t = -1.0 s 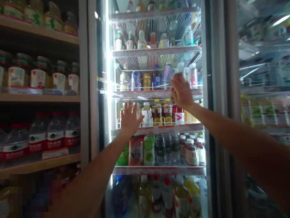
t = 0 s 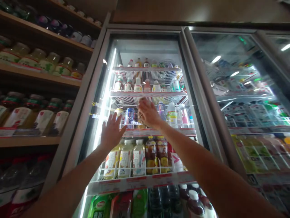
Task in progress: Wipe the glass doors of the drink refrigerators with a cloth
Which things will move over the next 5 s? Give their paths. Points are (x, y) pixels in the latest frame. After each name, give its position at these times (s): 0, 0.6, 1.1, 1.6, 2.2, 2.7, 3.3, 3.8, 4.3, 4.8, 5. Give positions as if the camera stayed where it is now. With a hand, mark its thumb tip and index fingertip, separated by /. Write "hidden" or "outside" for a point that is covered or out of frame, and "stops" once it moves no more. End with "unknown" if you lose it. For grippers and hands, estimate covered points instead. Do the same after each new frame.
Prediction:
small pale wiping cloth: (142, 108) (166, 107) (182, 105) (173, 80) (156, 68) (181, 53) (226, 56) (241, 52) (255, 56) (261, 64) (232, 68)
left hand: (126, 126)/(121, 116) (125, 121)/(120, 112) (152, 119)/(150, 110) (149, 82)/(145, 75) (134, 63)/(129, 59) (148, 60)/(144, 55) (205, 57)/(200, 53) (204, 62)/(196, 58) (205, 64)/(198, 59) (208, 70)/(201, 64) (209, 70)/(205, 61)
right hand: (141, 115)/(137, 107) (164, 111)/(160, 103) (179, 106)/(176, 98) (170, 81)/(169, 75) (158, 69)/(156, 64) (183, 59)/(178, 52) (225, 53)/(224, 50) (238, 51)/(236, 47) (252, 55)/(250, 51) (257, 62)/(256, 60) (237, 73)/(232, 67)

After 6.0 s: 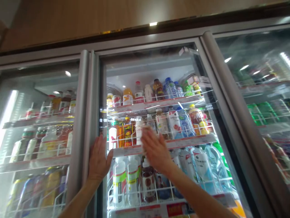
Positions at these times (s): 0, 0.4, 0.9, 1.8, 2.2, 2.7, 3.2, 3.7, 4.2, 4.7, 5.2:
small pale wiping cloth: (147, 137) (160, 150) (187, 154) (155, 171) (158, 159) (177, 159) (211, 173) (197, 205) (183, 210) outside (222, 214)
left hand: (111, 150)/(105, 137) (111, 150)/(106, 136) (112, 159)/(107, 147) (147, 176)/(145, 159) (156, 170)/(157, 155) (184, 171)/(180, 155) (218, 187)/(218, 170) (216, 211)/(219, 194) outside/(188, 204) outside/(204, 211) outside/(240, 212)
right hand: (148, 151)/(141, 140) (164, 163)/(157, 150) (184, 167)/(179, 153) (154, 188)/(152, 165) (197, 157)/(196, 142) (208, 159)/(208, 144) (224, 160)/(224, 145) (214, 187)/(211, 171) (207, 205)/(200, 186) (227, 207)/(220, 187) (260, 217)/(253, 194)

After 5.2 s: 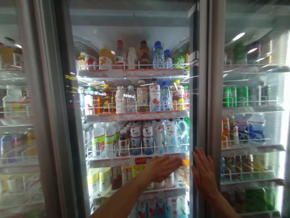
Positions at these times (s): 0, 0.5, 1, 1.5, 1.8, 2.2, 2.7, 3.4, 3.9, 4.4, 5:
small pale wiping cloth: (170, 163) (175, 149) (146, 155) (112, 136) (111, 143) (101, 143) (83, 121) (149, 115) (157, 108) (162, 91) (115, 75)
left hand: (172, 171)/(182, 163) (179, 157)/(189, 148) (145, 166)/(155, 159) (115, 150)/(119, 140) (109, 155)/(114, 144) (104, 152)/(104, 141) (92, 128)/(81, 116) (153, 122)/(155, 109) (168, 112)/(171, 98) (167, 100)/(169, 87) (124, 81)/(118, 68)
right hand: (193, 165)/(194, 152) (196, 157)/(198, 144) (181, 156)/(180, 143) (147, 157)/(144, 144) (134, 156)/(128, 143) (123, 152)/(115, 141) (134, 139)/(128, 127) (164, 120)/(165, 108) (179, 110)/(182, 97) (184, 102)/(187, 88) (166, 90)/(168, 76)

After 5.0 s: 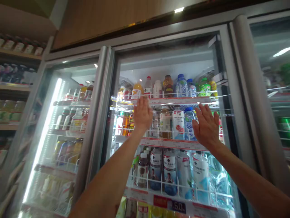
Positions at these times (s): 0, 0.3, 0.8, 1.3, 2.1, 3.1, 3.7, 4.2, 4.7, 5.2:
small pale wiping cloth: (144, 104) (158, 111) (147, 111) (175, 100) (129, 99) (114, 139) (169, 145) (168, 163) (146, 169) (146, 170)
left hand: (151, 109)/(147, 99) (160, 116)/(160, 104) (151, 116)/(151, 105) (186, 102)/(188, 91) (138, 103)/(133, 94) (124, 142)/(116, 132) (175, 157)/(173, 142) (171, 177)/(172, 162) (151, 180)/(150, 165) (149, 184)/(150, 169)
right hand: (193, 120)/(195, 106) (178, 117)/(178, 105) (171, 114)/(172, 103) (194, 109)/(195, 98) (194, 112)/(194, 100) (177, 140)/(175, 126) (196, 159)/(194, 144) (192, 170)/(190, 155) (176, 181)/(171, 166) (169, 178)/(162, 163)

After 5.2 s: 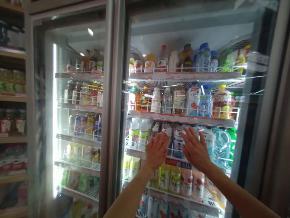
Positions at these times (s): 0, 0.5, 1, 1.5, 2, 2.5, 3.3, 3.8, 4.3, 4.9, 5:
small pale wiping cloth: (162, 138) (177, 148) (185, 128) (198, 118) (193, 104) (157, 102) (168, 139) (143, 154) (171, 145) (198, 91) (199, 81)
left hand: (165, 148)/(167, 138) (177, 154)/(184, 146) (182, 135)/(188, 125) (198, 127)/(203, 115) (195, 114)/(198, 101) (161, 112)/(160, 100) (168, 147)/(173, 137) (147, 162)/(147, 152) (170, 152)/(178, 145) (203, 104)/(209, 91) (206, 92)/(210, 77)
right hand: (184, 144)/(181, 132) (191, 141)/(188, 128) (204, 134)/(205, 121) (213, 126)/(217, 113) (222, 122)/(229, 108) (200, 121)/(204, 108) (189, 128)/(191, 115) (180, 140)/(177, 127) (191, 135)/(191, 123) (235, 131)/(242, 116) (238, 126)/(246, 112)

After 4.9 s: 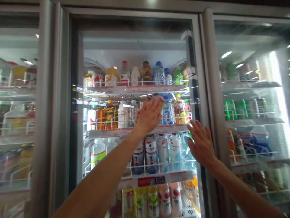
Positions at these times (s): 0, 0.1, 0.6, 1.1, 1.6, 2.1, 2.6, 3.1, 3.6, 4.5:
small pale wiping cloth: (155, 104) (155, 96) (164, 121) (151, 130) (148, 142) (132, 154) (108, 123) (92, 113) (86, 97) (133, 103)
left hand: (161, 116)/(164, 104) (162, 105)/(163, 92) (170, 139)/(177, 127) (154, 150)/(157, 137) (149, 153)/(155, 141) (128, 163)/(138, 152) (107, 139)/(110, 127) (99, 125)/(96, 112) (101, 110)/(94, 96) (99, 115)/(92, 103)
right hand: (188, 137)/(189, 125) (190, 133)/(190, 121) (187, 131)/(188, 118) (180, 141)/(181, 129) (167, 146)/(165, 135) (151, 145)/(146, 133) (135, 140)/(127, 128) (133, 134)/(126, 122) (144, 130)/(138, 118) (136, 105)/(135, 96)

